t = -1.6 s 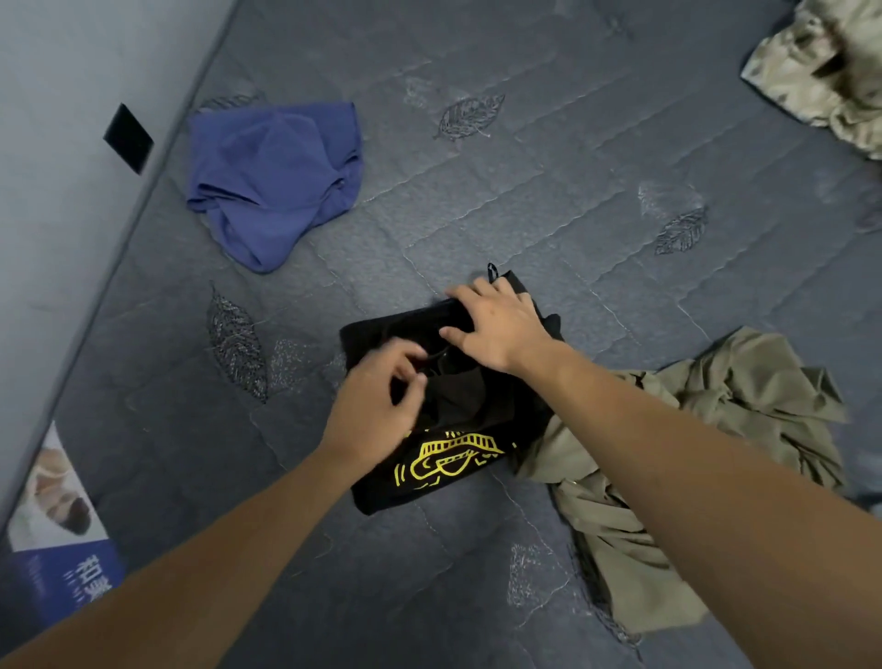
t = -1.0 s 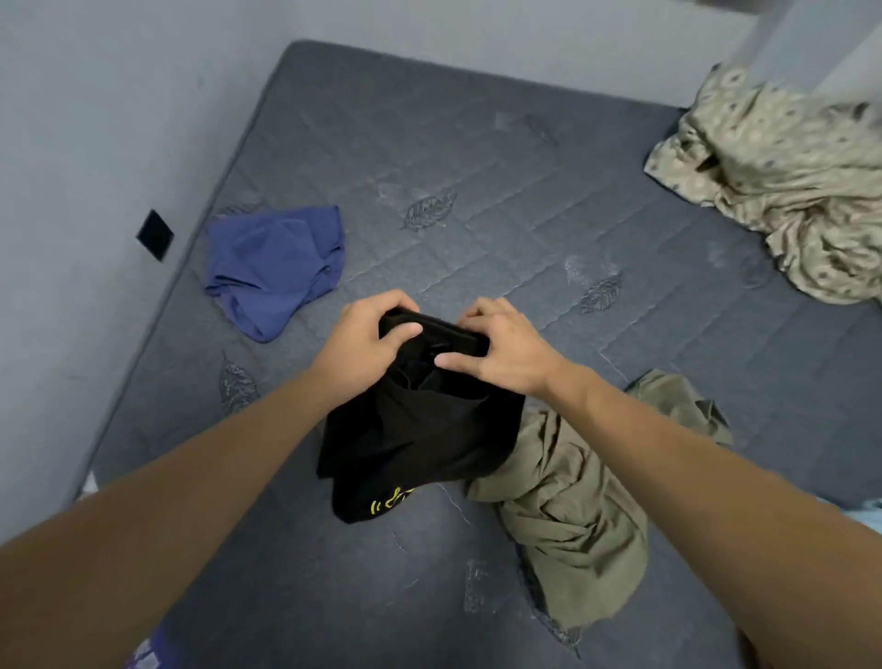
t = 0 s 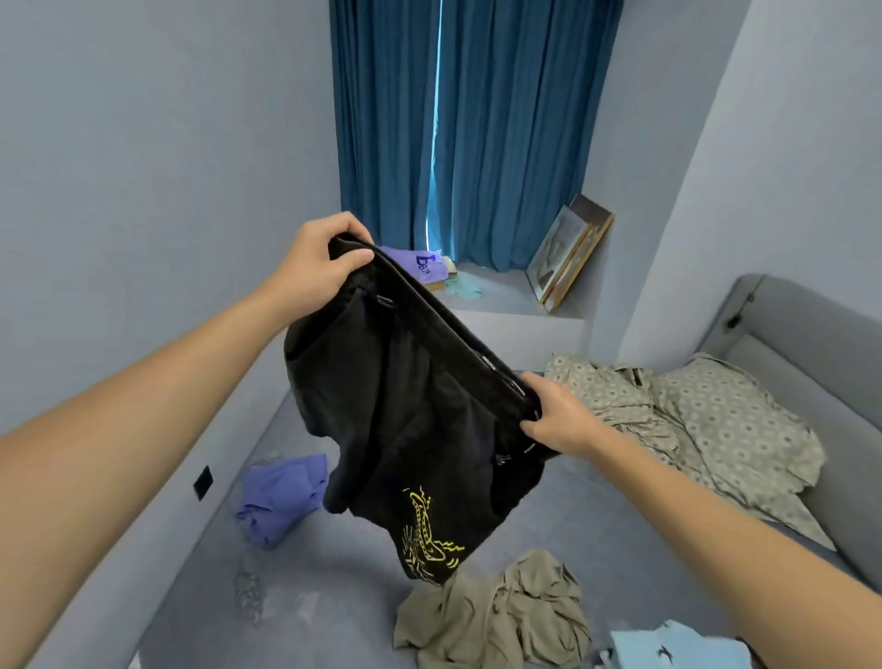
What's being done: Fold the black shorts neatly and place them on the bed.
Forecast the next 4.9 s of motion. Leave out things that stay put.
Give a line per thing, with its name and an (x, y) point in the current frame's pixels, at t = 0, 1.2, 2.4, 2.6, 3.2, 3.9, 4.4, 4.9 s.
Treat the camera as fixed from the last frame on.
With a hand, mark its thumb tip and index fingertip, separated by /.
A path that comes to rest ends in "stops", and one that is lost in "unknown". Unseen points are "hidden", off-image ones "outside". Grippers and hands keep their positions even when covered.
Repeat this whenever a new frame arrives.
black shorts with yellow print: (411, 407) (466, 423) (410, 425) (411, 409) (432, 420) (401, 515) (361, 587) (367, 617)
left hand: (363, 256)/(367, 252) (333, 238)/(331, 238) (437, 289)/(430, 281) (432, 289)/(431, 268) (394, 234)/(383, 224) (334, 403)/(321, 391) (324, 454)/(317, 442) (355, 602)/(355, 573)
right hand: (524, 426)/(511, 398) (597, 313)/(625, 318) (440, 307)/(429, 303) (465, 299)/(467, 278) (485, 278)/(492, 248) (445, 416)/(462, 399) (393, 458)/(406, 447) (378, 590)/(384, 564)

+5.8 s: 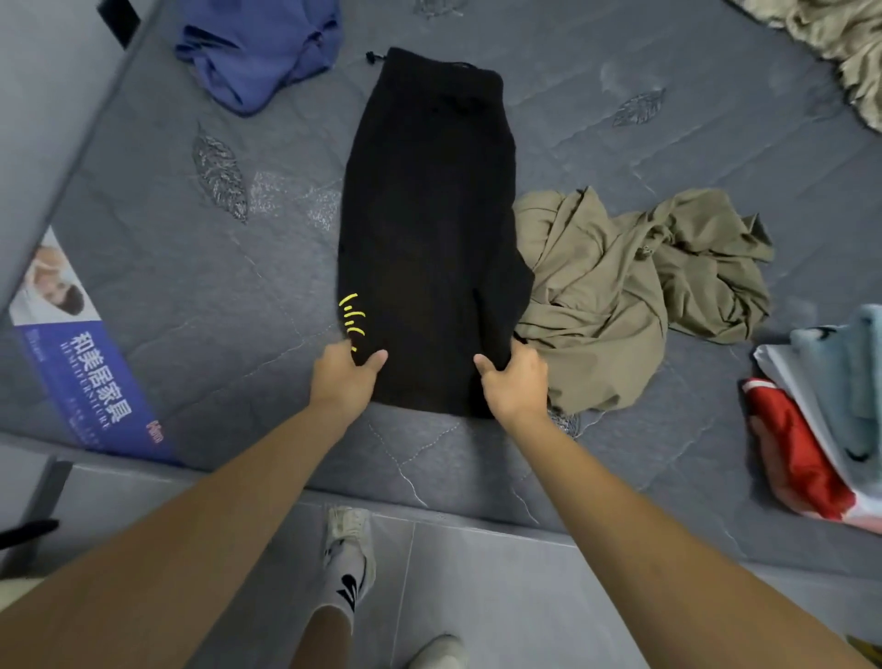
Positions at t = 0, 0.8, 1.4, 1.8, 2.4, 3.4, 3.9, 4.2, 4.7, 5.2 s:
black shorts with yellow print: (430, 241) (409, 210) (428, 148) (419, 175) (418, 177) hidden outside outside outside outside
left hand: (380, 353)/(375, 349) (337, 294)/(335, 296) (382, 87)/(368, 81) (404, 200)/(407, 162) (392, 159)/(379, 167) outside outside outside outside outside
right hand: (481, 356)/(491, 347) (505, 318)/(513, 296) (511, 119)/(522, 124) (447, 196)/(459, 166) (453, 178)/(488, 170) outside outside outside outside outside

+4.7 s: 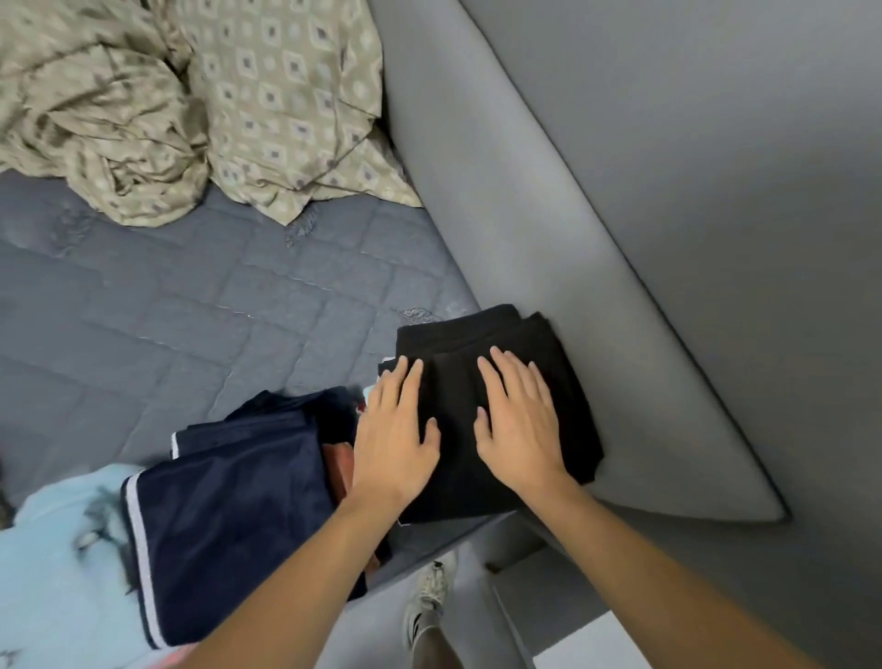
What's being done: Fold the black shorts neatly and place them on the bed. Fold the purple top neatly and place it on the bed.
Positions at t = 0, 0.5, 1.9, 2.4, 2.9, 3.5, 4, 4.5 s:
black shorts with yellow print: (466, 411) (422, 497) hidden hidden hidden hidden hidden hidden
left hand: (432, 419)/(413, 360) (54, 602)/(32, 501) outside outside outside outside outside outside
right hand: (485, 411)/(489, 359) (186, 520)/(192, 438) outside outside outside outside outside outside

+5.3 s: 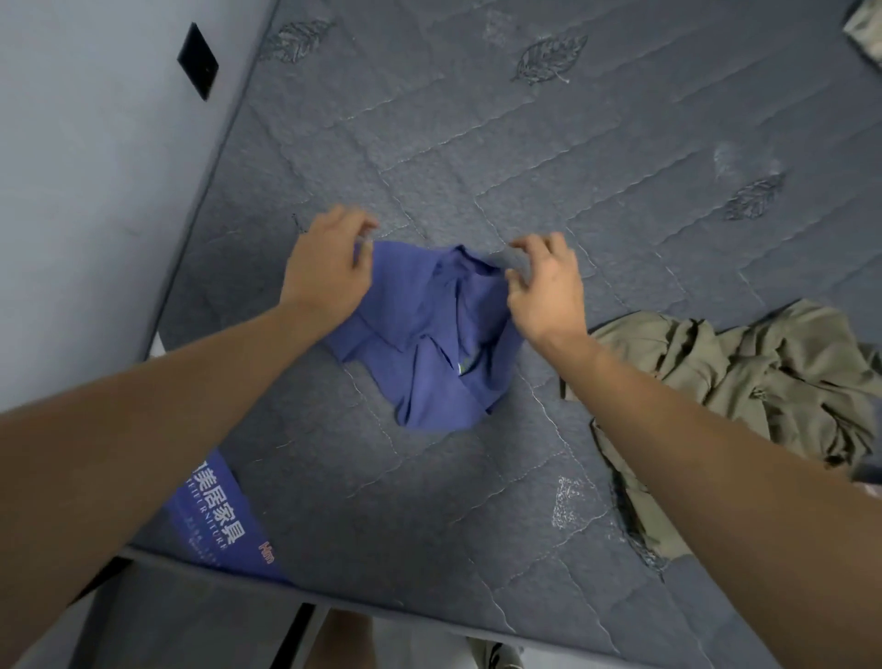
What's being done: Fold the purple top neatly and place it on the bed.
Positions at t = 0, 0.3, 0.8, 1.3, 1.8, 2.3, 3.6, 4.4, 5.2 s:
purple top with floral embroidery: (430, 328) (424, 315) (422, 319) (681, 260) hidden hidden hidden hidden hidden
left hand: (362, 244)/(369, 234) (451, 396)/(436, 357) (440, 373)/(429, 341) (482, 211)/(519, 199) unknown
right hand: (519, 276)/(515, 257) (468, 387)/(477, 347) (483, 329)/(493, 319) (778, 170)/(803, 188) unknown

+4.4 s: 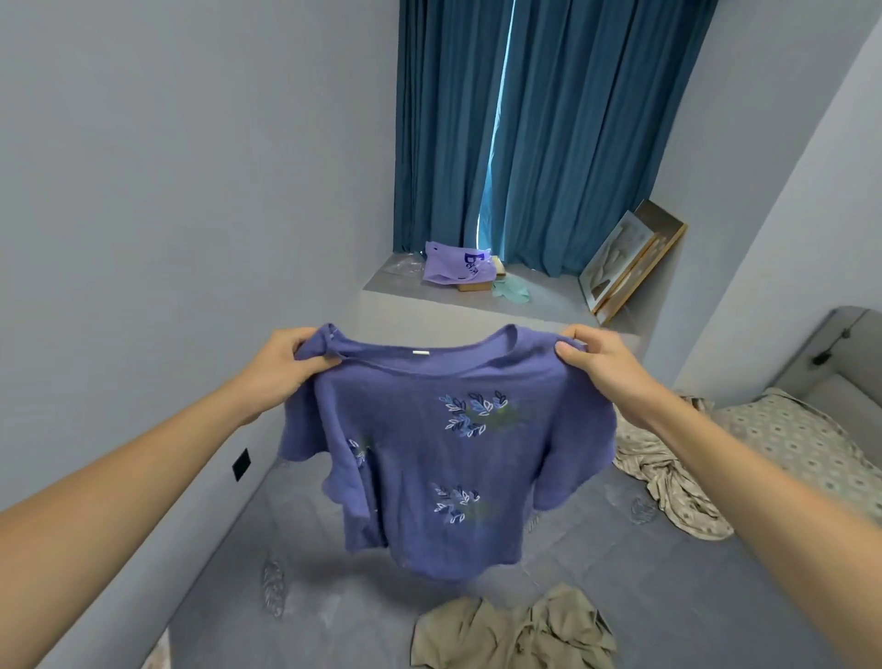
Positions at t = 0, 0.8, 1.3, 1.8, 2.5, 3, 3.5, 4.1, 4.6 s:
purple top with floral embroidery: (444, 448) (305, 653) outside (385, 650) (389, 638) (387, 638) (380, 645) (357, 656) (338, 662)
left hand: (341, 354)/(347, 351) (208, 504)/(208, 516) (292, 495)/(257, 517) (366, 519)/(350, 530) (455, 567)/(450, 555) (499, 642)/(505, 607) (472, 618)/(480, 598) (375, 620)/(383, 607) (303, 611)/(307, 603)
right hand: (553, 347)/(558, 360) (524, 546)/(515, 572) (497, 525)/(501, 551) (467, 536)/(479, 549) (474, 555)/(475, 556) (486, 571)/(479, 574) (490, 581)/(480, 580) (411, 564)/(404, 563) (340, 547)/(336, 544)

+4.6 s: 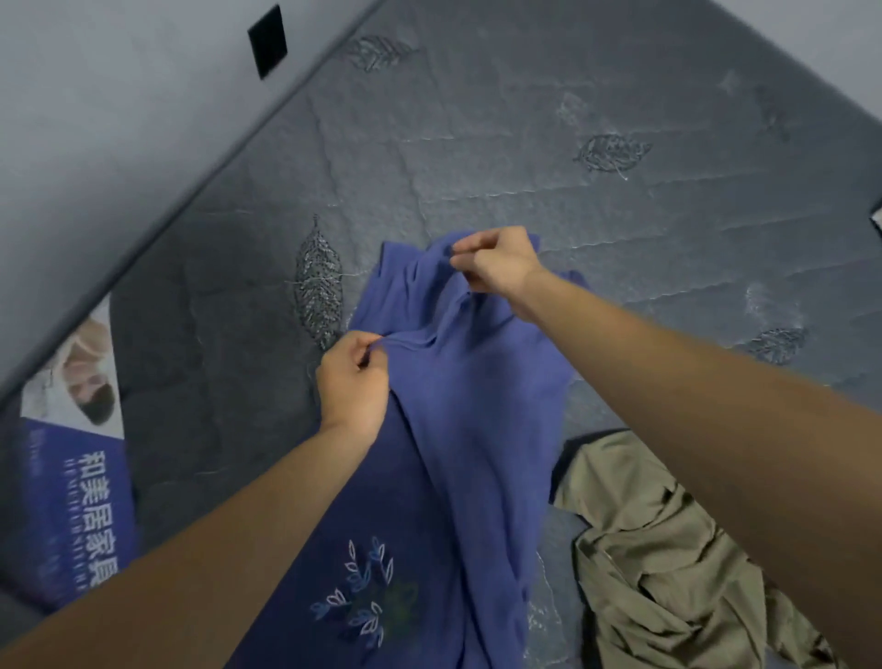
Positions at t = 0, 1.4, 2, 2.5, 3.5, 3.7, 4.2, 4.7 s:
purple top with floral embroidery: (434, 462) (429, 407) (420, 446) (423, 480) (409, 495) (408, 501) (403, 501) (402, 512)
left hand: (376, 353)/(388, 347) (365, 206)/(359, 209) (410, 434)/(428, 381) outside/(400, 658) (301, 628)/(271, 640) (262, 627)/(263, 623) (278, 608)/(254, 638) (211, 627)/(180, 615)
right hand: (463, 267)/(456, 258) (507, 245)/(504, 236) (430, 472)/(440, 420) outside (402, 657)/(411, 663) outside outside outside

